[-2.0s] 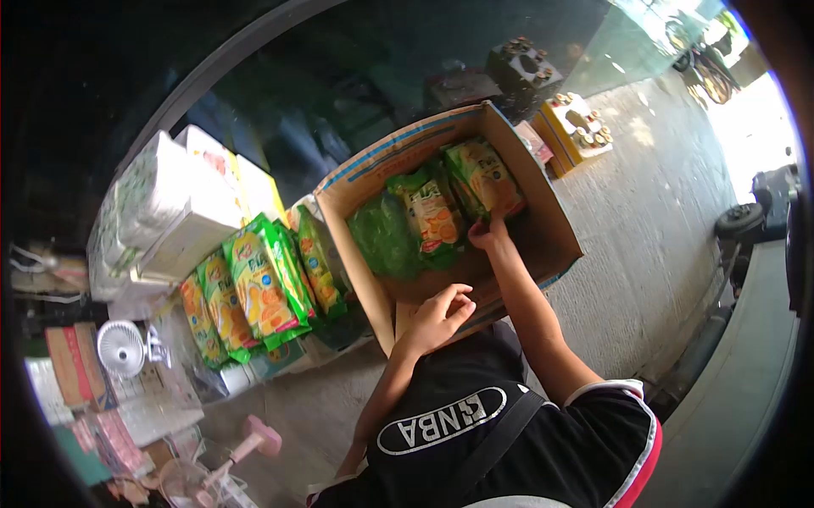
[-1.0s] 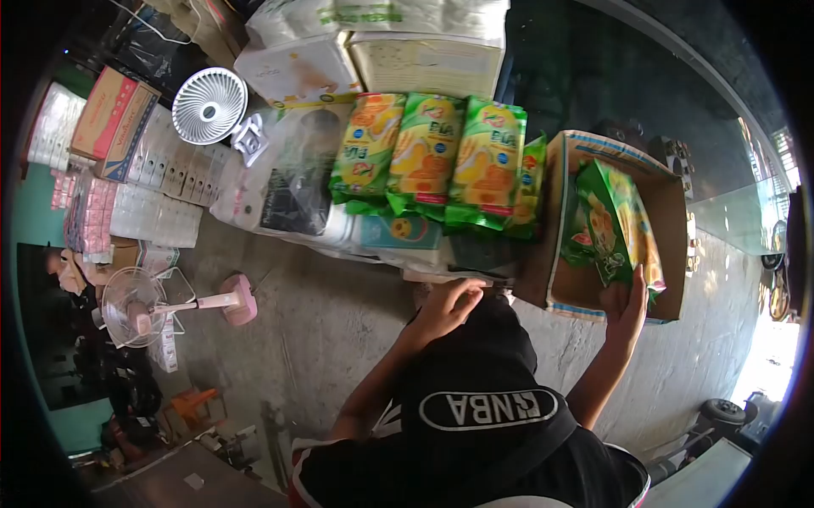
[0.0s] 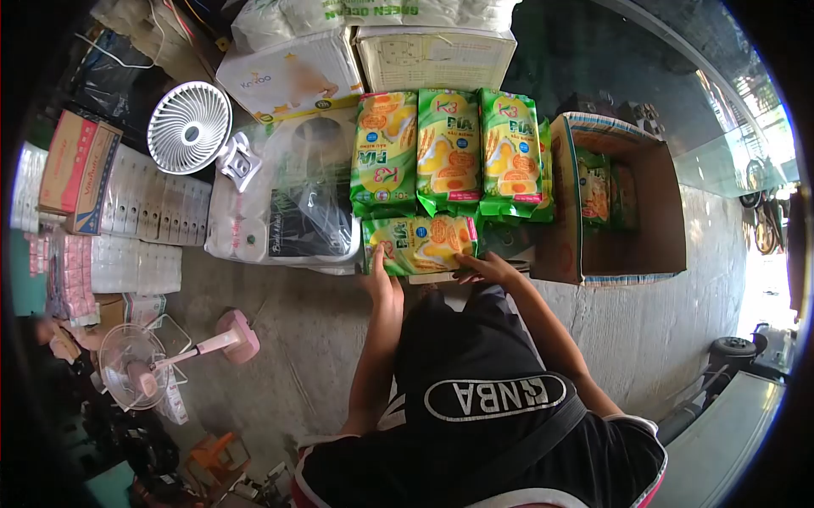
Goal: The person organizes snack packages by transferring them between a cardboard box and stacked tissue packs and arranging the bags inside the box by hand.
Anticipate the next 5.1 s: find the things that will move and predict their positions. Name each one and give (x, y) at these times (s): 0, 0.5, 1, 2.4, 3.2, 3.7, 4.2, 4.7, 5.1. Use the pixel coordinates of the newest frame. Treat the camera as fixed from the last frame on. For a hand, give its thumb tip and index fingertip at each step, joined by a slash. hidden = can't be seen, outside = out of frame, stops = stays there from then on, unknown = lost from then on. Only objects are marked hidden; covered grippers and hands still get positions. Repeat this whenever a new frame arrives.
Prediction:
green and yellow rectangular Pia cake pack: (623, 196) (623, 196) (623, 196) (623, 196) (623, 196) (619, 199) (622, 191) (643, 183) (623, 188)
left hand: (380, 248)/(370, 248) (357, 254)/(373, 238) (406, 253)/(427, 249) (587, 294)/(585, 272) (611, 227)/(608, 228) (591, 247)/(580, 241) (596, 253)/(589, 244) (596, 230)/(588, 226) (572, 219)/(555, 213)
right hand: (458, 257)/(459, 272) (466, 270)/(448, 269) (463, 278)/(448, 278) (608, 237)/(597, 238) (623, 218)/(621, 220) (621, 219)/(609, 218) (618, 215)/(617, 209) (635, 212)/(640, 215) (620, 218)/(625, 221)

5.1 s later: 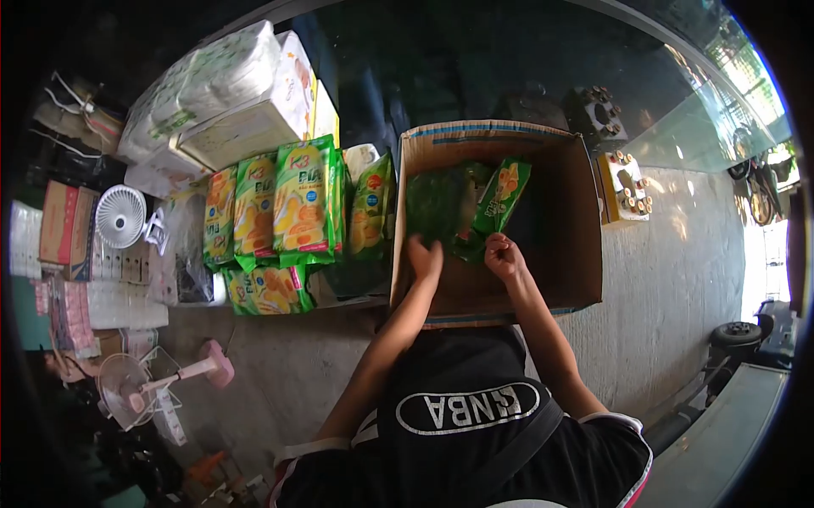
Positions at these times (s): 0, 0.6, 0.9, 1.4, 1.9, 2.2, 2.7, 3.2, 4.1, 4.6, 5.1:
green and yellow rectangular Pia cake pack: (502, 196) (489, 197) (489, 196) (387, 261) (236, 225) (233, 204) (242, 205) stops
green and white Pia snack pouch: (471, 210) (471, 210) (471, 210) (471, 210) (471, 210) (471, 210) (471, 210) (471, 210) (480, 202) (480, 208) (485, 181)
left hand: (440, 243)/(426, 238) (392, 230)/(398, 227) (442, 209)/(442, 200) (328, 359)/(285, 257) (242, 300)/(216, 258) (244, 254)/(233, 239) (226, 260)/(213, 245) (337, 308)/(340, 298) (473, 240)/(470, 239) (446, 238)/(446, 242) (444, 211)/(448, 210)
right hand: (498, 234)/(505, 237) (497, 231)/(503, 234) (500, 238)/(498, 245) (468, 265)/(460, 254) (219, 219)/(224, 156) (246, 292)/(223, 267) (308, 301)/(298, 290) (480, 225)/(496, 213) (467, 226)/(493, 218) (495, 223)/(501, 224) (522, 194)/(516, 197)

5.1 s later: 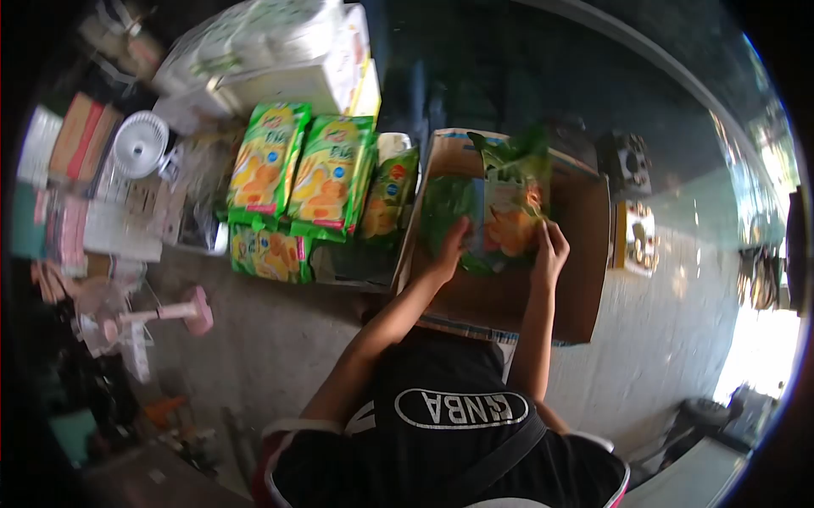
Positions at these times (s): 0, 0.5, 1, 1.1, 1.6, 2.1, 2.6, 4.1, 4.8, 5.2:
green and yellow rectangular Pia cake pack: (271, 253) (271, 253) (271, 253) (271, 253) (271, 253) (264, 257) (306, 303) (388, 189) (385, 187) (380, 197)
green and white Pia snack pouch: (511, 201) (370, 235) (176, 205) (188, 189) (223, 160) stops
left hand: (465, 220)/(468, 219) (356, 306)/(331, 235) (161, 234)/(163, 204) (167, 212)/(178, 192) (198, 172)/(217, 168) (217, 275)/(210, 261) (270, 276)/(281, 277) (359, 233)/(368, 244) (352, 238)/(355, 239) (351, 251)/(355, 259)
right hand: (544, 223)/(537, 224) (397, 298)/(395, 272) (205, 308)/(209, 239) (192, 291)/(194, 229) (292, 287)/(317, 273) (287, 275)/(292, 286) (348, 340)/(367, 299) (382, 160)/(400, 124) (399, 187)/(424, 171) (423, 185)/(417, 175)

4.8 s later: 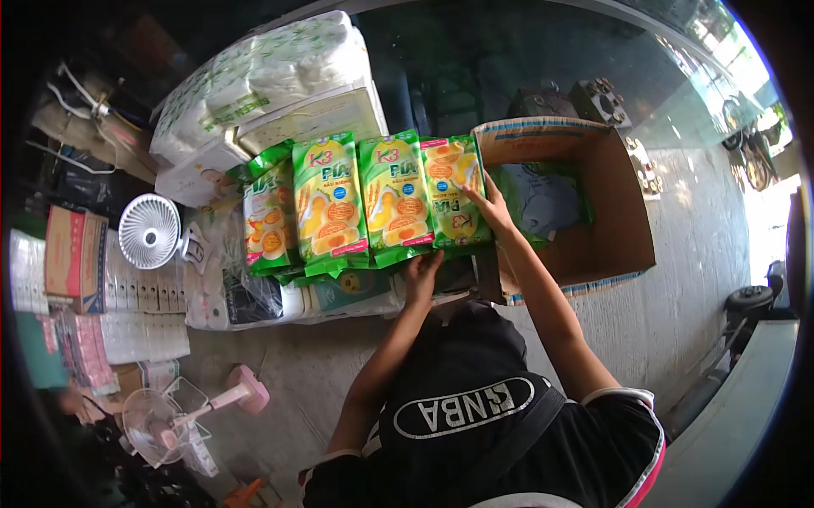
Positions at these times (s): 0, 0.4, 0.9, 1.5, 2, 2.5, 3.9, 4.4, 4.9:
green and yellow rectangular Pia cake pack: (454, 192) (468, 202) (519, 221) (594, 209) (511, 190) (505, 205) stops
green and yellow rectangular Pia cake pack: (394, 197) (394, 197) (394, 197) (394, 197) (394, 197) (394, 197) (394, 197) (397, 196) (461, 184)
left hand: (438, 250)/(436, 251) (446, 261)/(449, 268) (497, 274)/(508, 276) (570, 285)/(560, 286) (523, 240)/(515, 237) (493, 232)/(491, 232) (421, 283)/(420, 281) (401, 266)/(408, 263) (452, 245)/(437, 227)
right hand: (466, 188)/(475, 169) (491, 179)/(474, 173) (508, 191)/(476, 191) (587, 209)/(569, 208) (509, 187)/(501, 182) (502, 188)/(515, 172) (456, 246)/(458, 247) (418, 216)/(428, 221) (483, 233)/(500, 242)

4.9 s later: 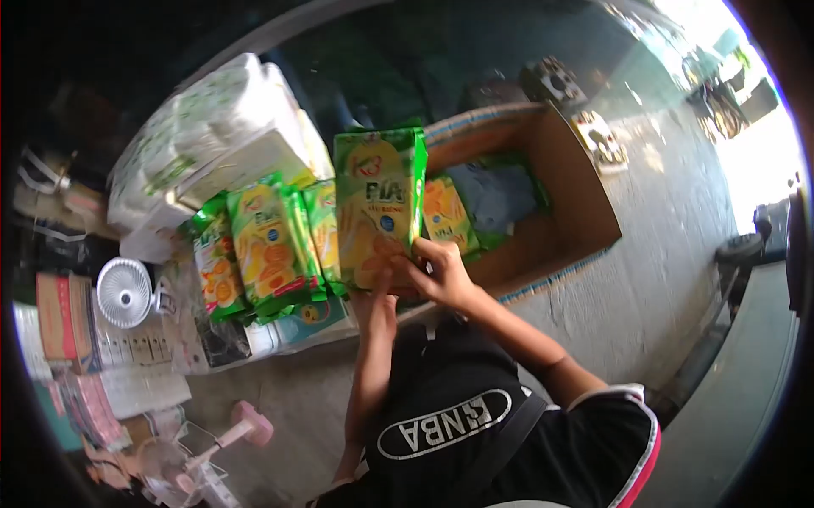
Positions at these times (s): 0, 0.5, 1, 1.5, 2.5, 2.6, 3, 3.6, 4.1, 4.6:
green and yellow rectangular Pia cake pack: (271, 244) (271, 244) (271, 244) (271, 244) (271, 244) (271, 244) (270, 238) (467, 154) (536, 181) (532, 163)
green and yellow rectangular Pia cake pack: (379, 208) (519, 182) (526, 172) (530, 177) (529, 176) (529, 176) (529, 176) (529, 176) (529, 176) hidden
left hand: (380, 271)/(368, 253) (486, 196)/(489, 195) (532, 193)/(532, 196) (544, 200)/(535, 196) (290, 324)/(295, 321) (263, 334)/(263, 334) (269, 285)/(247, 276) (470, 223)/(467, 209) (544, 192)/(546, 193) (547, 202)/(548, 179)
right hand: (403, 256)/(424, 261) (540, 203)/(548, 210) (559, 198)/(561, 186) (584, 184)/(587, 176) (363, 311)/(358, 290) (328, 304)/(328, 272) (293, 282)/(307, 264) (502, 194)/(503, 187) (565, 188)/(567, 183) (555, 191)/(546, 192)

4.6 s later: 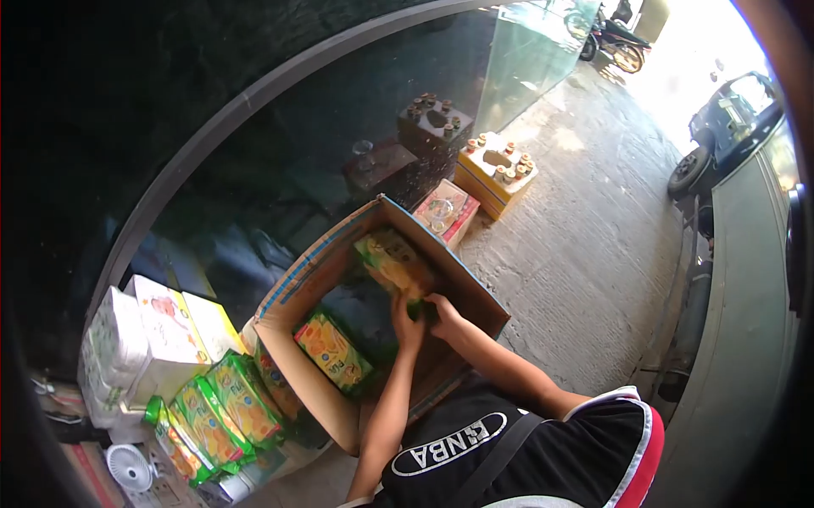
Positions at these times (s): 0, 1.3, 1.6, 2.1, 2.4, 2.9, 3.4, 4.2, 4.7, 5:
green and yellow rectangular Pia cake pack: (333, 351) (333, 351) (321, 349) (327, 355) (327, 355) (321, 366) stops
green and white Pia snack pouch: (178, 444) (178, 444) (178, 444) (178, 444) (178, 444) (178, 444) (178, 444) (182, 450) (203, 493) (309, 417)
left hand: (417, 307)/(406, 286) (395, 321)/(397, 319) (341, 336)/(344, 330) (298, 365)/(310, 354) (294, 363)/(307, 354) (197, 504)/(187, 488) (185, 477)/(172, 481) (190, 481)/(193, 478) (206, 507)/(205, 500) (268, 439)/(264, 431)
right hand: (421, 294)/(413, 296) (434, 297)/(431, 286) (427, 274)/(444, 244) (428, 274)/(443, 247) (433, 276)/(447, 250) (380, 312)/(386, 298) (219, 492)/(206, 467) (211, 490)/(209, 462) outside (288, 404)/(285, 344)

